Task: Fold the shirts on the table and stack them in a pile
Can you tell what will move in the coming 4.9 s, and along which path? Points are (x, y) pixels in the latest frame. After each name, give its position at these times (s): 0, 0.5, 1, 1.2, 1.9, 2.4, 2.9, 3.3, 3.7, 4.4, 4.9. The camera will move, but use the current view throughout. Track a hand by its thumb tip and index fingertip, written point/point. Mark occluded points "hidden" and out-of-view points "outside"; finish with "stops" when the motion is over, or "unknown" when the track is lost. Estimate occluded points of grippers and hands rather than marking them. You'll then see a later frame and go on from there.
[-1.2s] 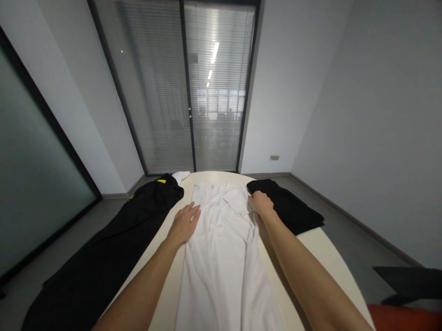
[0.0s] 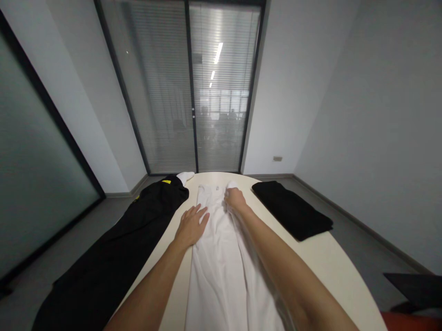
white shirt: (222, 252) (221, 252) (224, 258) (226, 260) (229, 260) (229, 252) (229, 250) (232, 249) (232, 250) (235, 252) (237, 253)
left hand: (207, 215)/(206, 209) (207, 216)/(206, 209) (209, 219)/(207, 210) (209, 220)/(208, 210) (212, 233)/(218, 222) (209, 222)/(210, 215) (210, 224)/(212, 218) (220, 235)/(228, 234) stops
right hand: (228, 197)/(227, 192) (225, 197)/(224, 189) (231, 220)/(234, 218) (232, 216)/(233, 216) (233, 242)/(233, 229) (227, 230)/(229, 215) (242, 238)/(244, 237) (239, 245)/(246, 244) (252, 260)/(242, 248) (273, 318)/(261, 308) outside

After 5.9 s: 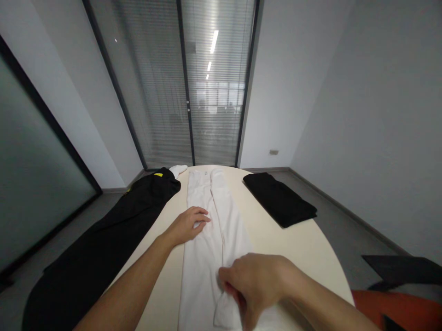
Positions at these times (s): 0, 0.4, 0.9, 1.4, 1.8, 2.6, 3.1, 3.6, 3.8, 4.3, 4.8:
left hand: (204, 222)/(210, 222) (201, 216)/(205, 213) (201, 216)/(205, 214) (213, 228)/(219, 224) (225, 240)/(229, 239) (225, 244)/(229, 244) (204, 220)/(210, 221) (202, 223)/(206, 225) (204, 219)/(207, 220) (207, 221)/(209, 222) (207, 223)/(211, 223)
right hand: outside/(229, 296) (246, 320)/(225, 300) outside/(249, 315) (250, 255)/(256, 255) (253, 252)/(256, 253) (256, 253)/(258, 249) (231, 243)/(220, 240) (228, 242)/(217, 240) (228, 255)/(218, 254) (230, 290)/(221, 287) (242, 323)/(223, 315)

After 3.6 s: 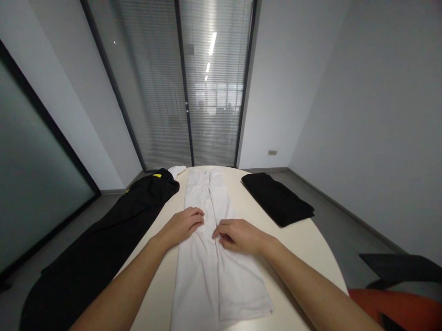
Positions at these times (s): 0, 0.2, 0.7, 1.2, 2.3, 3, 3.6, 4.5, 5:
left hand: (200, 222)/(204, 225) (202, 218)/(205, 219) (205, 220)/(207, 222) (205, 222)/(209, 222) (202, 220)/(205, 220) (201, 218)/(204, 219) (201, 219)/(204, 219) (202, 228)/(208, 212) (207, 234)/(213, 219)
right hand: (225, 241)/(214, 239) (225, 254)/(215, 253) (227, 287)/(218, 285) (238, 320)/(220, 312) (249, 328)/(228, 301) (245, 315)/(232, 297) (249, 312)/(236, 302) (221, 313)/(211, 304) outside

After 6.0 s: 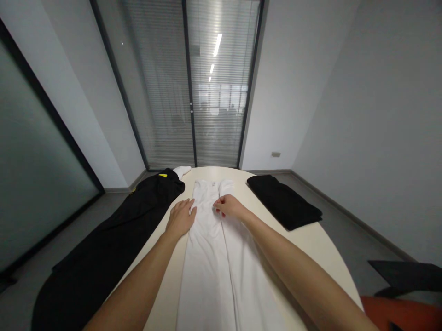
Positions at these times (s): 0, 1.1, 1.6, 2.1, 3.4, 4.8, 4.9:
white shirt: (218, 248) (217, 242) (218, 242) (217, 244) (219, 245) (218, 238) (218, 239)
left hand: (194, 208)/(194, 200) (197, 207)/(195, 198) (198, 208)/(195, 199) (201, 211)/(202, 202) (214, 244)/(229, 226) (217, 243)/(230, 221) (217, 243)/(230, 221)
right hand: (216, 207)/(216, 211) (211, 205)/(212, 202) (210, 205)/(212, 202) (214, 202)/(215, 195) (227, 198)/(229, 191) (219, 184)/(221, 182) (215, 186)/(217, 184)

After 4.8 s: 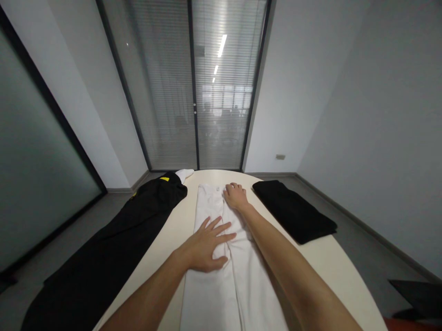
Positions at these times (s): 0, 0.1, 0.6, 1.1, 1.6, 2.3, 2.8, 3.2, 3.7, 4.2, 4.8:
white shirt: (223, 252) (223, 252) (221, 252) (218, 249) (216, 249) (219, 252) (222, 260) (222, 260) (222, 265) (222, 254) (225, 253)
left hand: (223, 263)/(238, 237) (223, 262)/(237, 237) (209, 222)/(209, 213) (207, 221)/(210, 219) (206, 219)/(209, 219) (207, 222)/(206, 209) (208, 222)/(206, 208) (206, 222)/(207, 211) (208, 225)/(210, 215) (201, 220)/(203, 210) (209, 228)/(209, 216)
right hand: (224, 192)/(226, 189) (220, 193)/(222, 192) (207, 202)/(212, 193) (201, 191)/(201, 185) (204, 182)/(205, 183) (212, 188)/(210, 187) (217, 214)/(222, 209) (216, 220)/(221, 205) (215, 250)/(213, 227) (213, 223)/(214, 209) (220, 268)/(215, 239)

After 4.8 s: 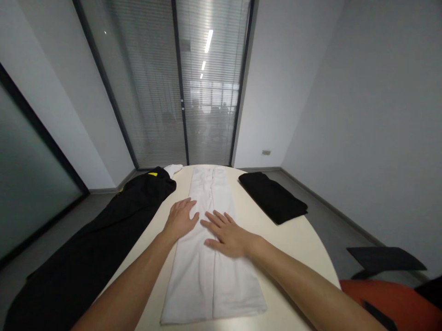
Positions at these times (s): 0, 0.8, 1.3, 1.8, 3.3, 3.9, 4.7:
right hand: (205, 242)/(201, 220) (210, 325)/(205, 314) (217, 330)/(217, 318) (215, 268)/(200, 269) (197, 317)/(192, 306) outside/(189, 313) (207, 328)/(203, 311)

